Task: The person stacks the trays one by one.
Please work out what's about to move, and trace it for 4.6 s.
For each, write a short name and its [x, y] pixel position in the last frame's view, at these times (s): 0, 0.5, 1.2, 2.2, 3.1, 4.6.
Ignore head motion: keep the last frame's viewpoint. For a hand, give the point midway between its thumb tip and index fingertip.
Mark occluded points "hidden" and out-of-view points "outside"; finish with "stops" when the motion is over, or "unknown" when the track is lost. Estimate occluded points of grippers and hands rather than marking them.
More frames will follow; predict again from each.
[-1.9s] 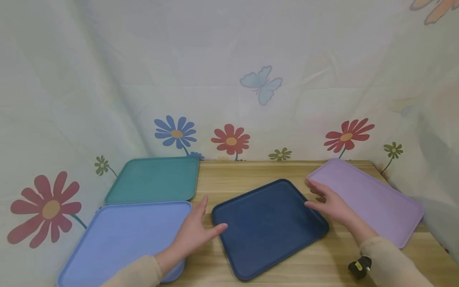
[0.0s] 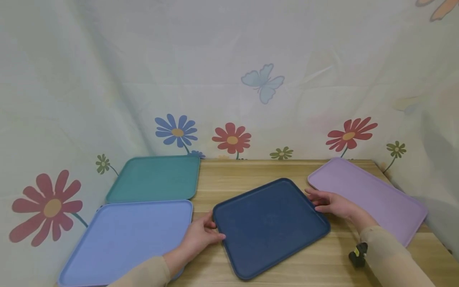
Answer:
dark navy tray: [270, 226] [271, 226] [269, 222] [267, 215] stops
left hand: [214, 221] [214, 221] [212, 212] [212, 201] [213, 197] [213, 195]
right hand: [303, 198] [303, 201] [303, 203] [305, 207] stops

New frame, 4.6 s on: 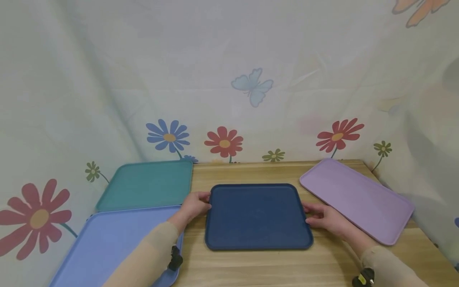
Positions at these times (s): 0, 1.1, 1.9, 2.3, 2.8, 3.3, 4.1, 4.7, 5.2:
lilac tray: [356, 199] [356, 199] [356, 199] [356, 199] [356, 199] [356, 199] [359, 203] [361, 207] [363, 211]
left hand: [207, 199] [212, 183] [224, 185] [226, 185] [231, 186] [241, 187] [250, 191] [258, 195] [267, 197]
right hand: [297, 210] [329, 194] [334, 208] [333, 211] [334, 213] [337, 217] [346, 227] [354, 235] [360, 240]

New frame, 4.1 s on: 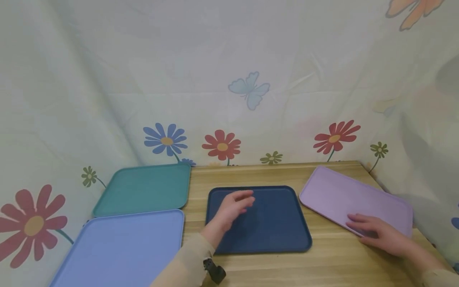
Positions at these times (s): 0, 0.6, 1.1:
left hand: [248, 194] [256, 198] [265, 200]
right hand: [344, 229] [352, 237] [358, 242]

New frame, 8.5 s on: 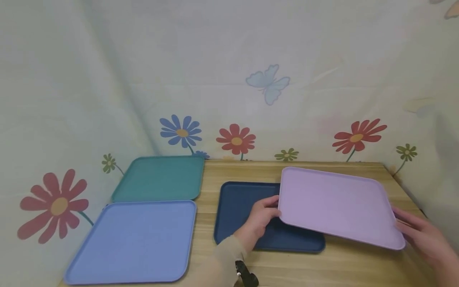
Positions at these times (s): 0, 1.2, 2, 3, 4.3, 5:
lilac tray: [336, 206] [296, 203] [275, 205] [268, 212] stops
left hand: [275, 204] [238, 209] [217, 213] [211, 219] stops
right hand: [381, 212] [338, 206] [318, 206] [312, 212] stops

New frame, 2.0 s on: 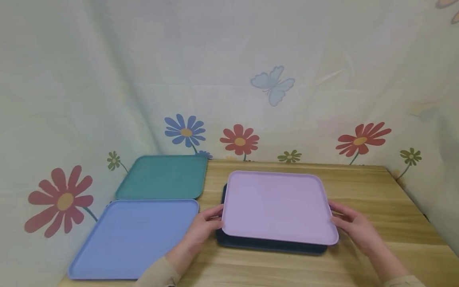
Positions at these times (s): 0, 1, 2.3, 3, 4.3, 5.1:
lilac tray: [278, 206] [271, 212] stops
left hand: [220, 213] [214, 218] [215, 221] [214, 221] [214, 221] [209, 211]
right hand: [320, 208] [314, 214] [313, 216] [314, 217] [314, 218] [307, 207]

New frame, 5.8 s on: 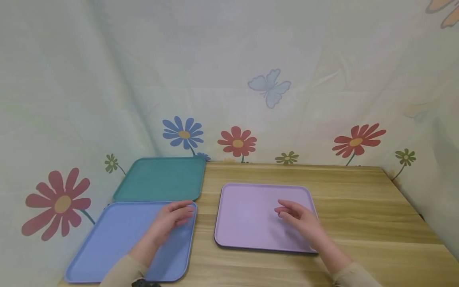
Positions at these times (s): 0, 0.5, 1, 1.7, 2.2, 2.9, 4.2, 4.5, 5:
left hand: [187, 203] [171, 201] [152, 199] [131, 200] [115, 204] [105, 208] [98, 220] [97, 222] [94, 226]
right hand: [273, 205] [254, 208] [237, 208] [211, 213] [197, 221] [187, 233] [183, 240] stops

